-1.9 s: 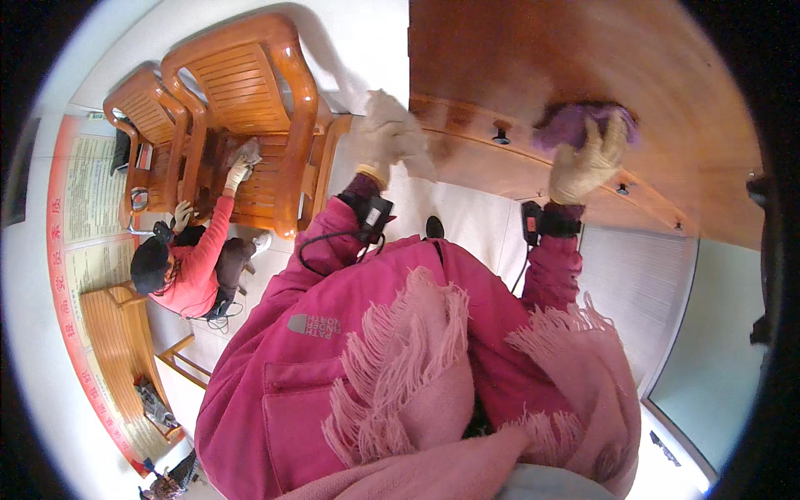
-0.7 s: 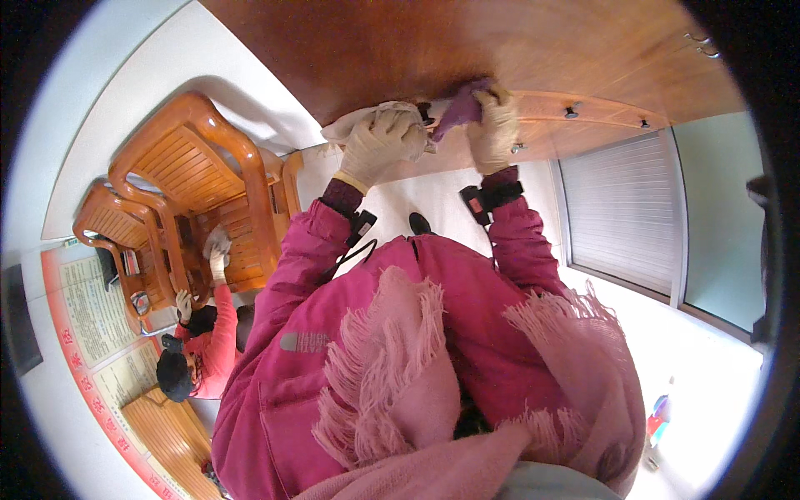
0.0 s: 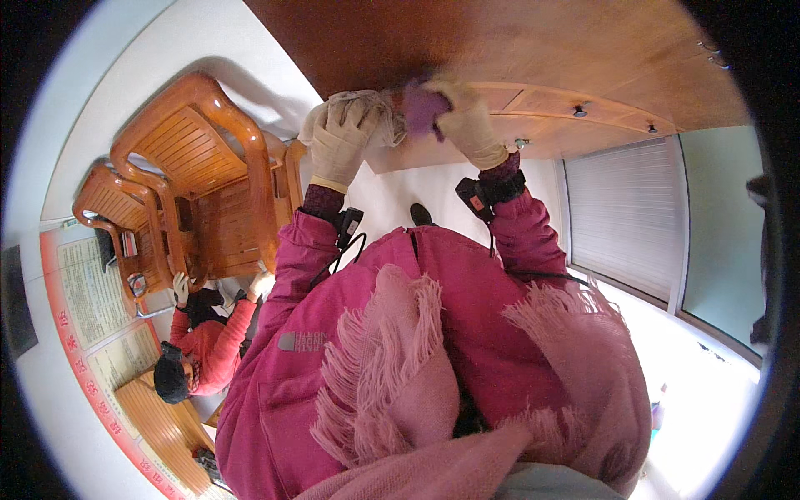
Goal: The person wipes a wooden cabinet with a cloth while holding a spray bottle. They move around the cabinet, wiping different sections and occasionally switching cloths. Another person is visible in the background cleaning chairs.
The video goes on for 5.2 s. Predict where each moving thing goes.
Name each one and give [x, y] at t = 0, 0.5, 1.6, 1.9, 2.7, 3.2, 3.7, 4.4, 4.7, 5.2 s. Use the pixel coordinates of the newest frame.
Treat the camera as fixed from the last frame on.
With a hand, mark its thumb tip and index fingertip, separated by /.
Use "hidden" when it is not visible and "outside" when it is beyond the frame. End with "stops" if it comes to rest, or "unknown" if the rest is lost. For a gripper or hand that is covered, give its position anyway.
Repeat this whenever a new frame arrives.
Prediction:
purple cloth: [424, 107] [565, 78] [434, 88] [593, 78] [340, 57] [635, 36] [407, 21] [425, 26] [372, 49] outside
rolled off-white cloth: [365, 116] [359, 118] [353, 119] [346, 122] [295, 152] [303, 138] [287, 80] [315, 9] [328, 25] [328, 9]
left hand: [361, 131]/[376, 108] [350, 132]/[363, 106] [342, 131]/[347, 105] [337, 134]/[337, 107] [308, 164]/[280, 147] [313, 143]/[288, 126] [299, 81]/[276, 72] [320, 14]/outside [328, 36]/[324, 16] [332, 15]/outside
right hand: [442, 109]/[434, 84] [586, 90]/[591, 76] [459, 85]/[449, 64] [607, 88]/[614, 79] [349, 70]/[312, 55] [653, 36]/[662, 36] [433, 34]/outside [431, 27]/[411, 0] [383, 58]/[351, 18] outside

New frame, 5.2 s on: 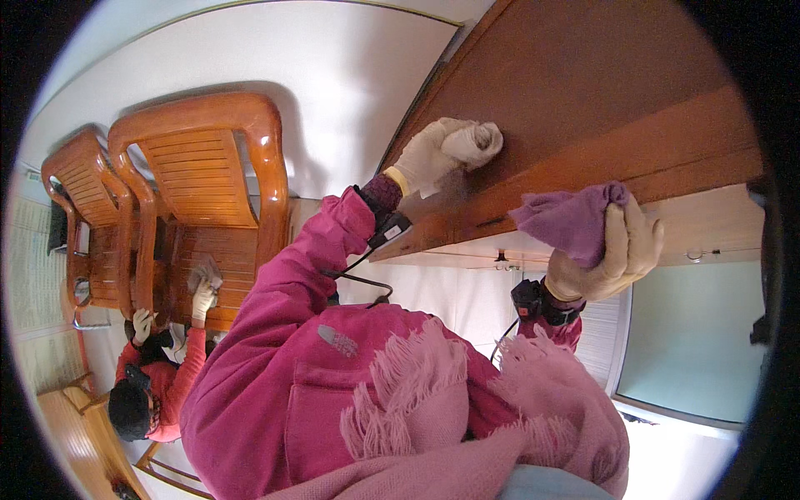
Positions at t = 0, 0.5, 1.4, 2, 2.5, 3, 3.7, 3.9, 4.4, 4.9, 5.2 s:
purple cloth: [575, 220] [566, 224] [562, 227] [559, 224] [551, 214] [568, 287] [510, 282] [507, 287] [498, 287] [503, 292] [503, 300]
rolled off-white cloth: [469, 145] [513, 118] [425, 168] [423, 166] [409, 231] [455, 188] [581, 217] [543, 211] [463, 241] [564, 200] [473, 214]
left hand: [473, 157]/[473, 131] [509, 139]/[511, 95] [427, 176]/[426, 158] [422, 177]/[422, 160] [412, 234]/[413, 231] [458, 206]/[455, 181] [558, 202]/[609, 181] [515, 210]/[554, 194] [451, 241]/[477, 229] [588, 212]/[617, 198] [484, 230]/[507, 225]
right hand: [575, 196]/[607, 204] [577, 231]/[610, 228] [569, 242]/[614, 229] [565, 238]/[620, 223] [550, 212]/[611, 209] [586, 280]/[610, 278] [522, 282]/[528, 264] [518, 288]/[524, 268] [511, 292]/[513, 271] [513, 300]/[517, 278] [511, 300]/[516, 284]

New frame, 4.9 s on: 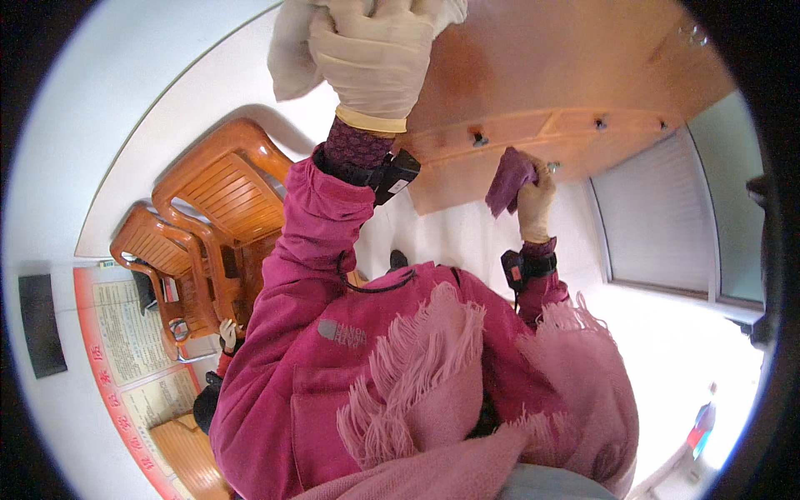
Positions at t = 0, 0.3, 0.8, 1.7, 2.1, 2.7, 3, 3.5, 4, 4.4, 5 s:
purple cloth: [509, 179] [519, 191] [539, 143] [498, 107] [487, 145] [550, 135] [485, 151] [428, 187] [531, 160] [470, 172] [508, 160]
rolled off-white cloth: [356, 25] [409, 107] [396, 176] [413, 166] [410, 153] [410, 154] [413, 156] [416, 160] [426, 180] [416, 187] [418, 172]
left hand: [414, 13]/outside [436, 118]/[452, 100] [417, 183]/[425, 169] [400, 177]/[410, 148] [402, 165]/[406, 136] [406, 168]/[407, 134] [407, 174]/[407, 135] [403, 170]/[410, 138] [414, 189]/[421, 161] [417, 198]/[412, 175] [414, 182]/[410, 159]
right hand: [525, 185]/[517, 157] [530, 188]/[526, 167] [556, 151]/[554, 119] [495, 115]/[497, 94] [495, 144]/[502, 133] [554, 134]/[554, 134] [489, 144]/[486, 152] [414, 184]/[412, 176] [526, 159]/[526, 155] [462, 174]/[464, 174] [511, 150]/[500, 145]

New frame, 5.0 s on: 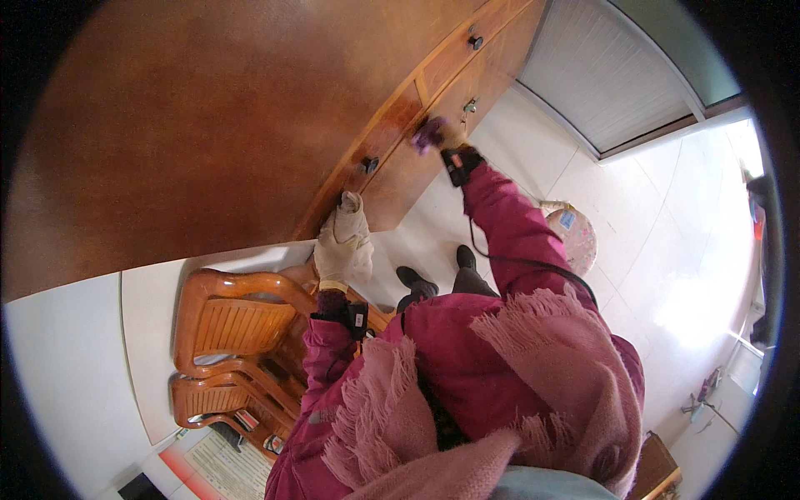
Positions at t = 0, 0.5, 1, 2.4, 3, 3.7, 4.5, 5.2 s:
purple cloth: [429, 132] [422, 76] [475, 7] [192, 215] outside [286, 197] [408, 81] [341, 189]
rolled off-white cloth: [351, 221] [351, 219] [352, 218] [361, 220] [357, 214] [355, 227] [358, 214] [359, 235]
left hand: [354, 233]/[337, 214] [355, 233]/[335, 214] [357, 227]/[339, 214] [367, 223]/[354, 208] [360, 226]/[345, 213] [365, 222]/[351, 213] [359, 224]/[350, 208] [368, 225]/[353, 217]
right hand: [424, 122]/[412, 124] [425, 81]/[427, 74] [478, 1]/[474, 2] [225, 216]/[169, 211] outside [312, 200]/[274, 184] [406, 70]/[415, 69] [359, 178]/[344, 161]

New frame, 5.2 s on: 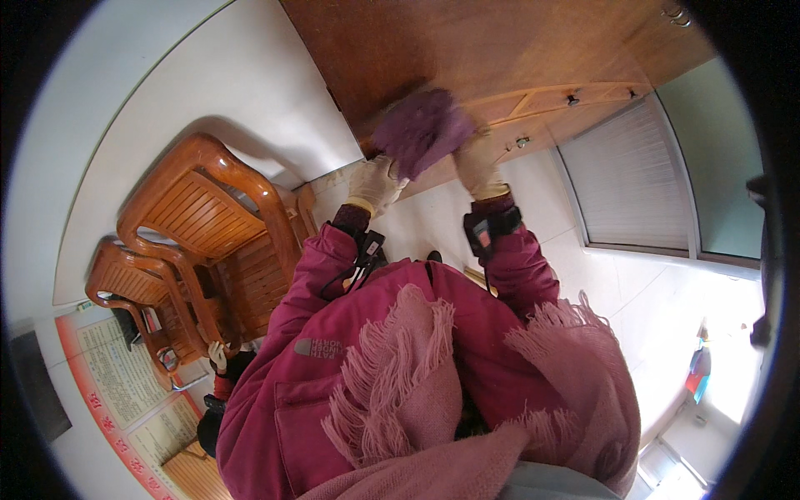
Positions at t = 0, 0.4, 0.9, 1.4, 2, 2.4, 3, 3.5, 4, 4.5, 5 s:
purple cloth: [421, 130] [490, 129] [502, 144] [525, 161] [527, 165] [491, 169] [471, 162] [518, 118] [439, 120] [425, 129] [433, 127]
rolled off-white cloth: [395, 181] [406, 166] [421, 177] [426, 179] [420, 180] [455, 194] [463, 199] [414, 192] [399, 212] [382, 210] [353, 220]
left hand: [410, 176]/[397, 163] [418, 167]/[403, 156] [432, 174]/[411, 175] [428, 185]/[419, 167] [426, 190]/[416, 170] [455, 212]/[462, 172] [456, 208]/[465, 176] [414, 206]/[410, 180] [404, 226]/[394, 198] [388, 214]/[378, 205] [362, 225]/[353, 218]
right hand: [443, 131]/[438, 111] [520, 122]/[504, 105] [522, 141]/[514, 126] [536, 170]/[537, 155] [538, 170]/[536, 157] [500, 168]/[492, 159] [472, 173]/[462, 162] [520, 115]/[522, 110] [440, 127]/[447, 117] [429, 138]/[428, 124] [428, 138]/[432, 128]

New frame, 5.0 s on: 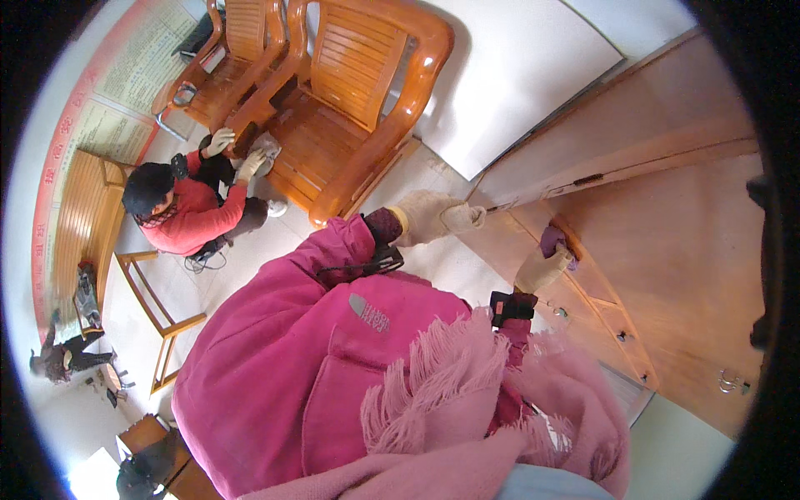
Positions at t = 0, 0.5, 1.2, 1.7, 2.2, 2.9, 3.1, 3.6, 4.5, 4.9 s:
purple cloth: [555, 242] [525, 241] [522, 247] [503, 245] [507, 224] [616, 169] [573, 165] [593, 218] [557, 233] [677, 259]
rolled off-white cloth: [459, 217] [440, 206] [412, 191] [412, 237] [399, 254] [354, 257] [357, 256] [368, 250] [385, 248] [389, 249]
left hand: [460, 228]/[458, 216] [434, 217]/[441, 200] [405, 206]/[410, 196] [407, 254]/[413, 238] [401, 266]/[398, 254] [355, 274]/[353, 259] [357, 272]/[355, 265] [371, 265]/[369, 253] [380, 262]/[385, 230] [382, 262]/[388, 234]
right hand: [544, 243]/[554, 242] [524, 237]/[534, 239] [522, 243]/[526, 240] [513, 238]/[515, 236] [525, 228]/[531, 223] [602, 181]/[618, 170] [571, 177]/[583, 160] [603, 215]/[618, 213] [562, 244]/[575, 231] [670, 267]/[687, 271]

